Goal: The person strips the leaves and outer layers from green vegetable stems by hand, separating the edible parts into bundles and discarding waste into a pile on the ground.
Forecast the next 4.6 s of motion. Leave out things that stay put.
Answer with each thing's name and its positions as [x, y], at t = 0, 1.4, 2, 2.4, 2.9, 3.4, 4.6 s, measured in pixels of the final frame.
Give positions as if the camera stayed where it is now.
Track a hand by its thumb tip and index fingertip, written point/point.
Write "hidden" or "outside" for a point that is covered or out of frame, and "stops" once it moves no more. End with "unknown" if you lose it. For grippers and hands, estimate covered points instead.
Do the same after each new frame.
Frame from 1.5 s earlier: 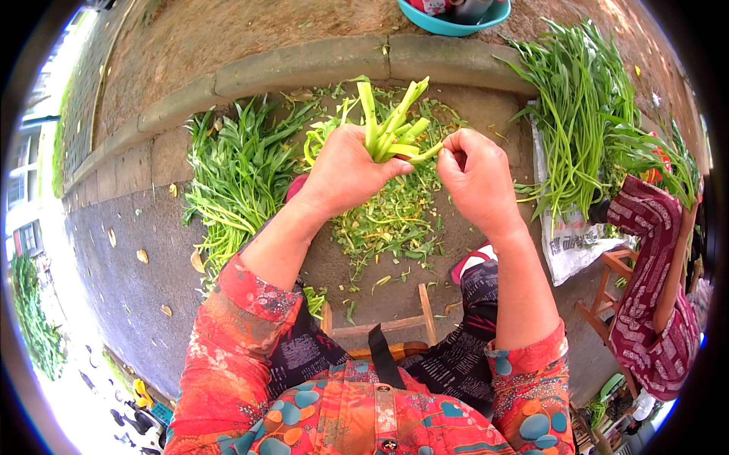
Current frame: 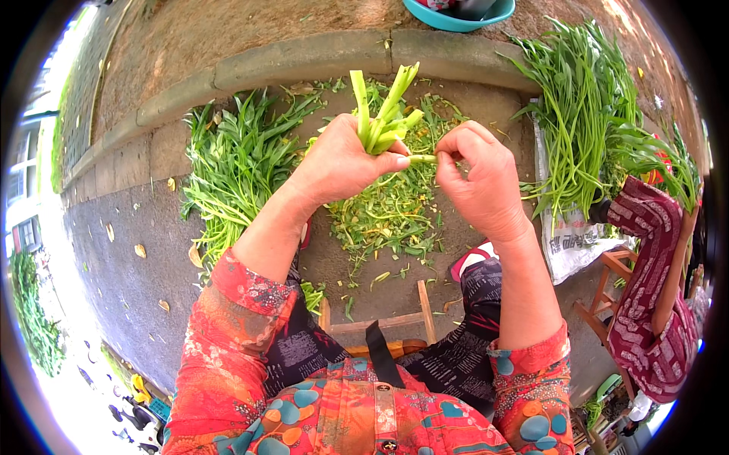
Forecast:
bunch of green vegetable stems: [374, 132] [375, 132] [370, 121] [361, 119] [367, 130] [346, 139] [356, 123]
single curved green vegetable stem: [421, 159] [426, 155] [422, 135] [421, 127] [420, 149] [389, 169] [411, 140]
left hand: [404, 163]/[400, 155] [405, 163]/[403, 152] [409, 149]/[401, 139] [404, 139]/[398, 134] [400, 153]/[398, 145] [373, 169]/[376, 162] [391, 153]/[389, 140]
right hand: [446, 154]/[449, 152] [455, 155]/[455, 151] [468, 122]/[466, 132] [475, 127]/[471, 108] [449, 147]/[446, 139] [425, 176]/[430, 175] [460, 147]/[461, 151]

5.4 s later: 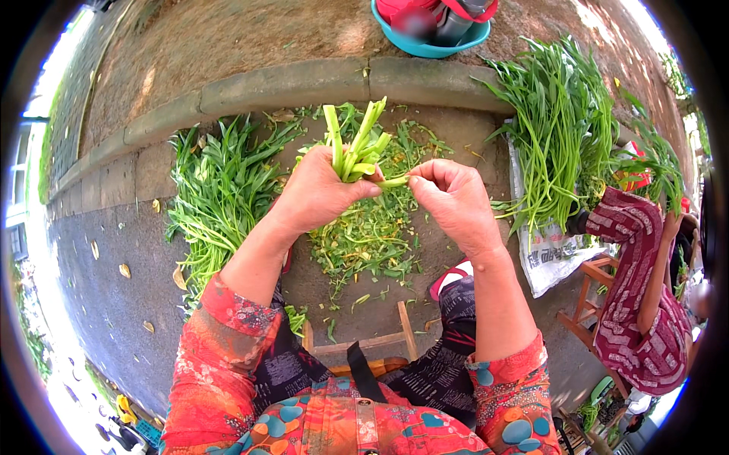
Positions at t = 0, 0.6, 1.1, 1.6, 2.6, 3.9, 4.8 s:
bunch of green vegetable stems: [347, 163] [347, 162] [342, 158] [348, 166] [337, 155] [358, 166] [365, 164]
single curved green vegetable stem: [392, 182] [393, 179] [391, 175] [386, 186] [383, 168] [391, 166] [409, 152]
left hand: [378, 191]/[376, 180] [376, 187]/[373, 180] [373, 181]/[368, 175] [373, 189]/[368, 184] [369, 178]/[366, 168] [379, 147]/[391, 138] [380, 140]/[386, 136]
right hand: [413, 182]/[410, 184] [422, 181]/[428, 181] [426, 171]/[422, 161] [411, 189]/[411, 184] [448, 159]/[446, 163] [399, 178]/[399, 180] [413, 170]/[417, 169]

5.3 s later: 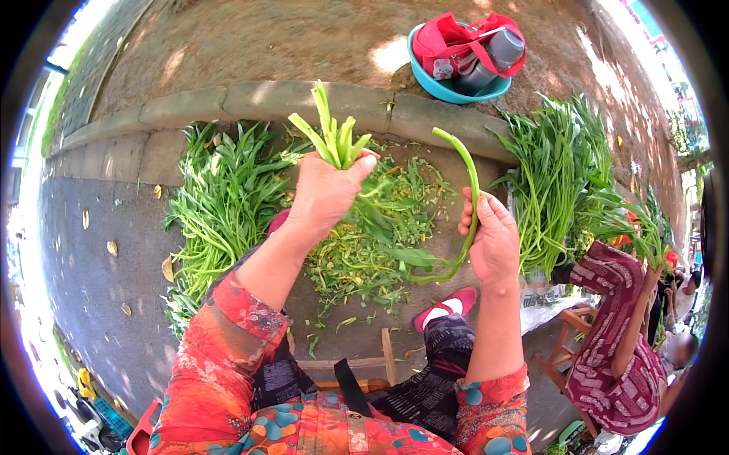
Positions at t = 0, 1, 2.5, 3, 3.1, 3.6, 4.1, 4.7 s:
bunch of green vegetable stems: [341, 162] [371, 175] [353, 182] [358, 196] [359, 197] [358, 198] [357, 188] [346, 172]
single curved green vegetable stem: [474, 205] [437, 201] [417, 192] [413, 217] [411, 217] [408, 217] [419, 205] [408, 184]
left hand: [375, 159]/[370, 157] [411, 177]/[409, 172] [390, 205]/[388, 190] [381, 221]/[385, 206] [379, 220]/[383, 207] [373, 218]/[381, 206] [390, 213]/[388, 197] [382, 191]/[379, 183]
right hand: [481, 197]/[468, 190] [444, 199]/[429, 189] [458, 200]/[447, 197] [449, 215]/[440, 218] [446, 216]/[439, 220] [441, 214]/[437, 218] [451, 212]/[450, 212] [467, 206]/[463, 202]

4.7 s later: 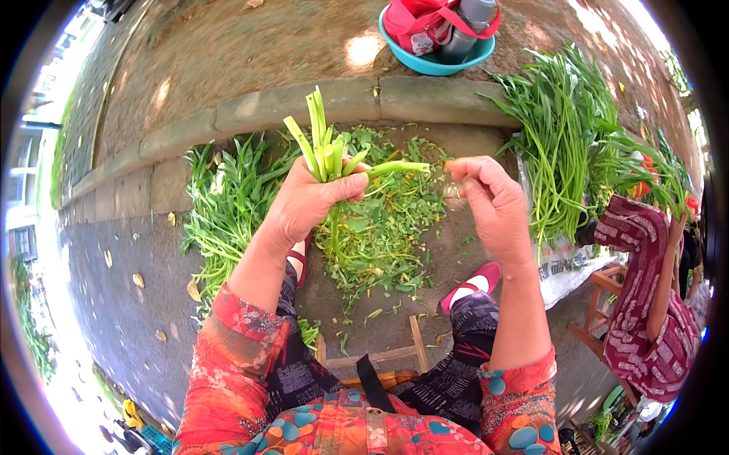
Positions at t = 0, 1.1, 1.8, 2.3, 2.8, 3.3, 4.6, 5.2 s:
bunch of green vegetable stems: [327, 167] [345, 180] [334, 172] [333, 177] [340, 182] [342, 182] [357, 194] [352, 185]
single curved green vegetable stem: [393, 167] [400, 195] [398, 178] [397, 190] [400, 198] [398, 203] [415, 199] [409, 195]
left hand: [366, 179]/[363, 171] [378, 203]/[371, 186] [369, 192]/[363, 176] [367, 201]/[363, 185] [373, 209]/[370, 188] [372, 213]/[368, 188] [381, 205]/[384, 195] [386, 208]/[380, 189]
right hand: [461, 179]/[456, 175] [440, 200]/[443, 198] [452, 181]/[454, 182] [434, 194]/[426, 185] [433, 202]/[433, 202] [443, 215]/[449, 213] [438, 193]/[437, 198] [448, 191]/[447, 191]

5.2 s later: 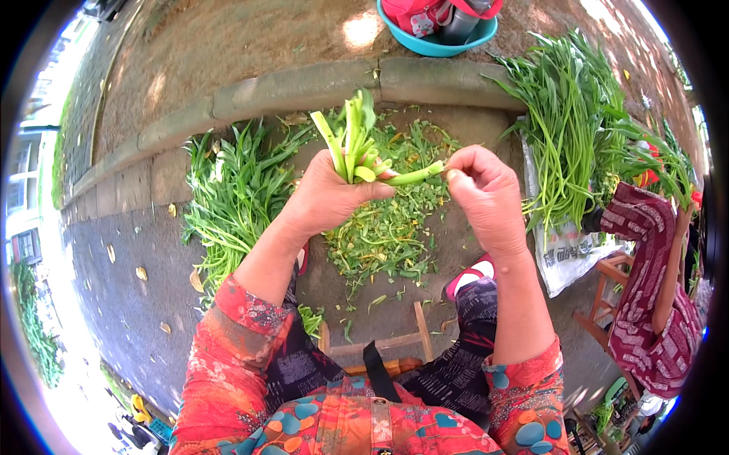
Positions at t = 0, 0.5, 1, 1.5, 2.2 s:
bunch of green vegetable stems: [353, 166] [347, 168] [351, 186] [347, 180] [337, 156]
single curved green vegetable stem: [412, 176] [407, 184] [408, 205] [410, 188] [398, 150]
left hand: [389, 190]/[382, 171] [382, 192]/[377, 174] [381, 203]/[384, 192] [375, 189]/[385, 175] [377, 162]/[375, 157]
right hand: [454, 173]/[453, 172] [453, 171]/[444, 164] [441, 205]/[440, 205] [445, 175]/[442, 183] [445, 165]/[436, 154]

